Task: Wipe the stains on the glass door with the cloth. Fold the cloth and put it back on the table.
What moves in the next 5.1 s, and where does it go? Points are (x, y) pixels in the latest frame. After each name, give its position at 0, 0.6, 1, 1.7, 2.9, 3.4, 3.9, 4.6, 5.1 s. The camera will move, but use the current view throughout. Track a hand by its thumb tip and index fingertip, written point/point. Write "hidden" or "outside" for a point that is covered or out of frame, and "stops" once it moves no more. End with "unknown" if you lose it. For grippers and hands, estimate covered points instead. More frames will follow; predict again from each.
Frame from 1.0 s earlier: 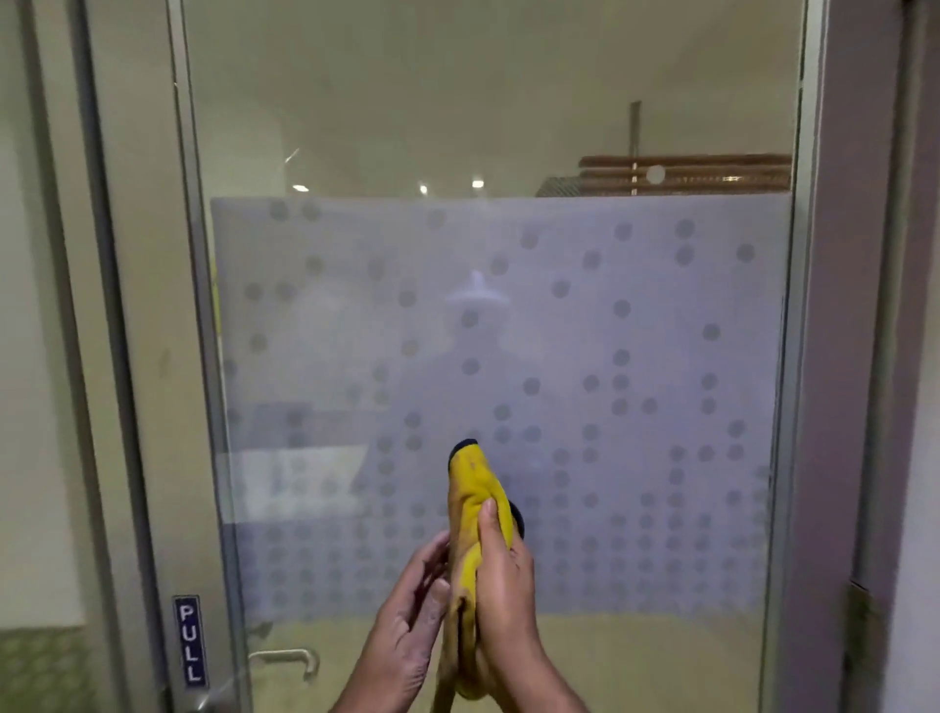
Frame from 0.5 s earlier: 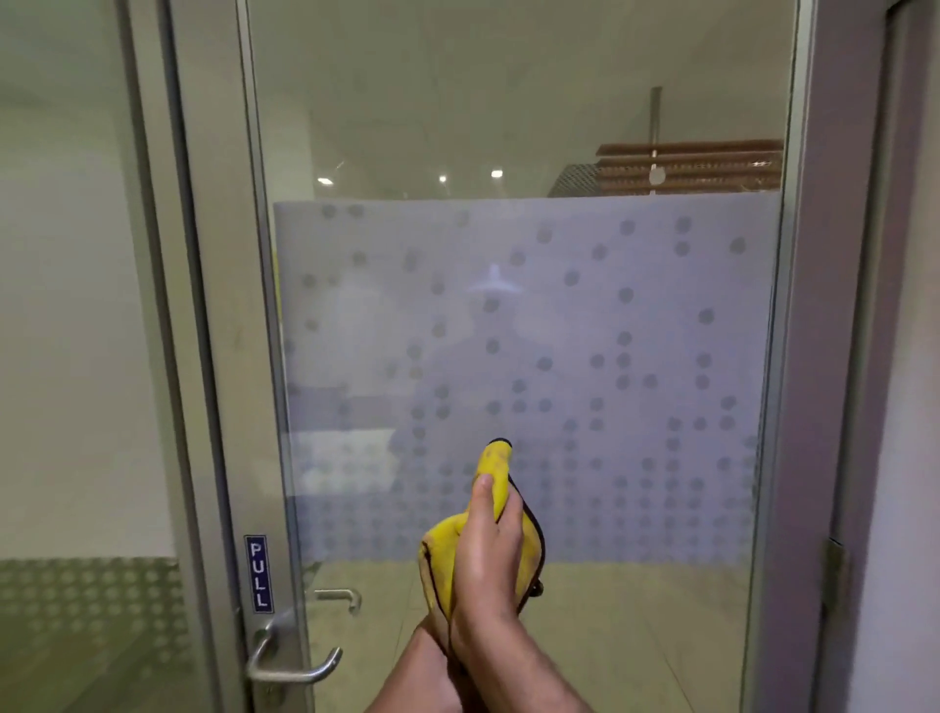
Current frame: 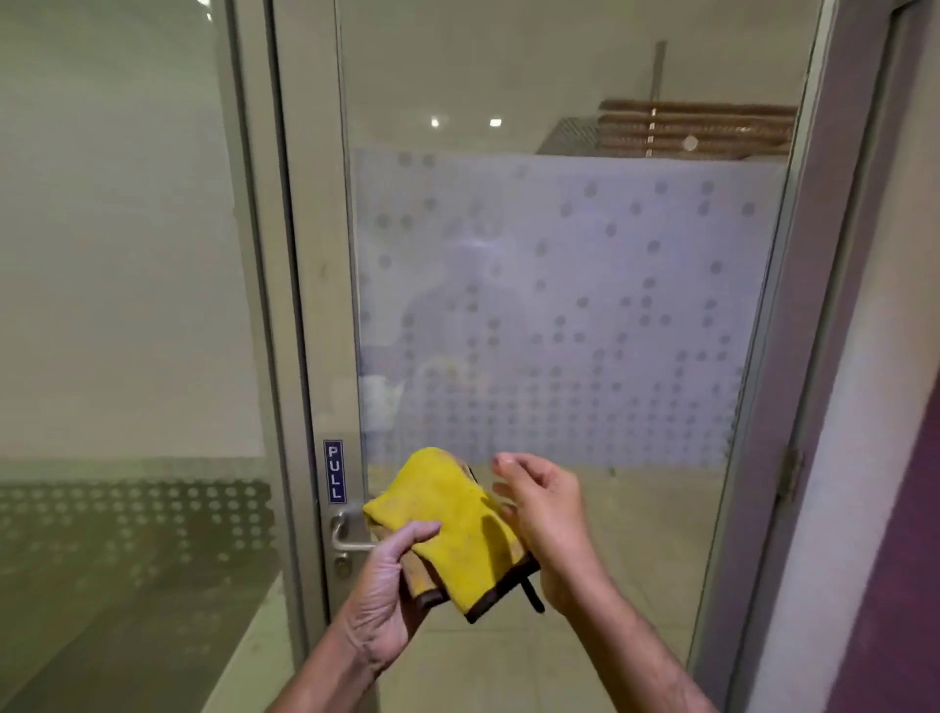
yellow cloth with black trim: (452, 529) (438, 697) outside hidden hidden hidden hidden hidden hidden
left hand: (455, 590)/(459, 556) outside/(424, 642) outside unknown
right hand: (496, 461)/(487, 479) (550, 654)/(553, 595) outside unknown

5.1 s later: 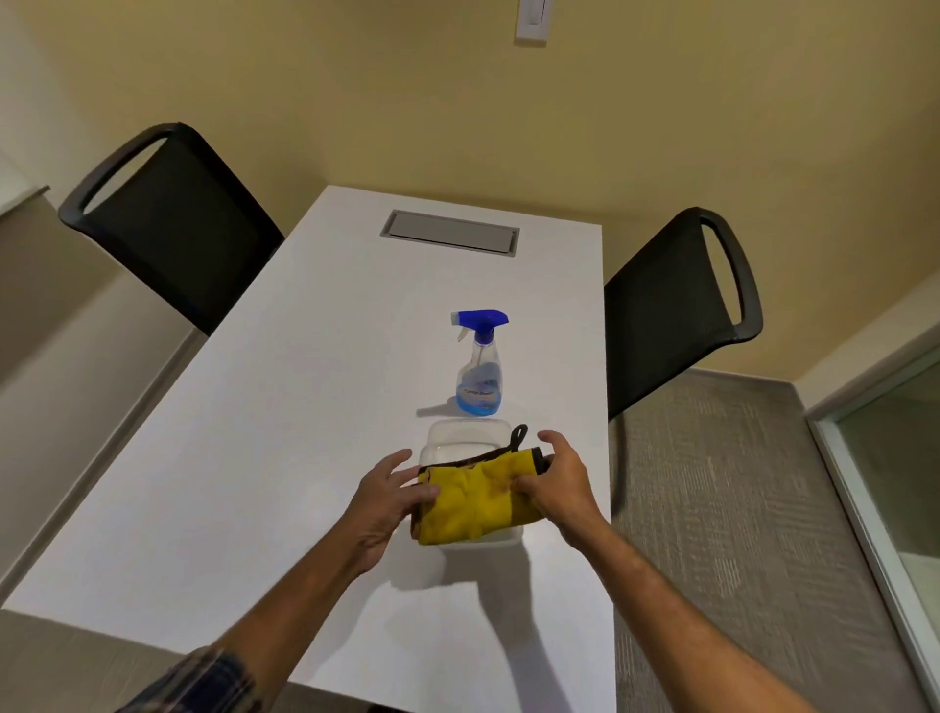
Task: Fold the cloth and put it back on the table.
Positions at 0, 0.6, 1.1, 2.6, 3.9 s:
spray bottle with blue nozzle: (479, 368) (479, 368) (479, 368) (483, 368) (474, 435)
left hand: (437, 492)/(415, 457) (446, 478)/(439, 456) (463, 478)/(457, 475) (475, 394)/(469, 360) (474, 434)/(460, 413)
right hand: (517, 483)/(539, 433) (521, 480)/(519, 446) (501, 485)/(503, 476) (476, 363)/(491, 347) (471, 430)/(479, 403)

